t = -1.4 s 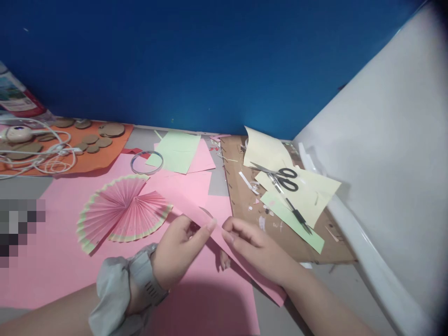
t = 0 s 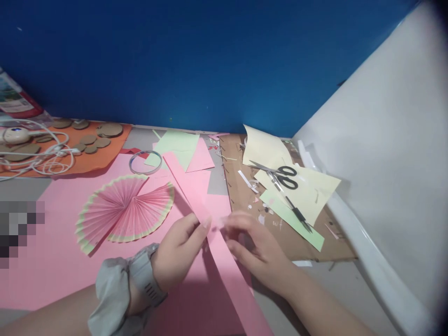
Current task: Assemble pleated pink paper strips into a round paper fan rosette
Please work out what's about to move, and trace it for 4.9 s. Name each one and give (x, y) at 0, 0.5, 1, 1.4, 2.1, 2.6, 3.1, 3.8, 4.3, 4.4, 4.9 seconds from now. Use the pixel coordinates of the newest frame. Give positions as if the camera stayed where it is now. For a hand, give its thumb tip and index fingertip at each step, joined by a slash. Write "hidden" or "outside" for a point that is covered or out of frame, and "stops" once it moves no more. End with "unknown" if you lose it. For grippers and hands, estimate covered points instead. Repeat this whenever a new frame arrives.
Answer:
pink paper strip: (214, 236) (199, 231) (209, 236) (204, 209) (200, 214) (203, 229) (202, 228) (202, 224) (200, 217) stops
left hand: (212, 219)/(214, 230) (203, 209)/(205, 194) (196, 204)/(202, 197) (196, 212)/(200, 194) (189, 198)/(197, 202) (186, 199)/(198, 206) (184, 198)/(198, 207) (174, 192)/(188, 199) (175, 190)/(184, 192) (175, 190)/(184, 190) (171, 187)/(181, 189)
right hand: (228, 240)/(221, 225) (218, 246)/(200, 237) (222, 239)/(227, 248) (237, 212)/(243, 227) (228, 218)/(232, 228) (217, 245)/(228, 249) (216, 242)/(227, 247) (221, 235)/(233, 251) (226, 226)/(234, 239) (227, 225)/(236, 238) (223, 228)/(231, 246)

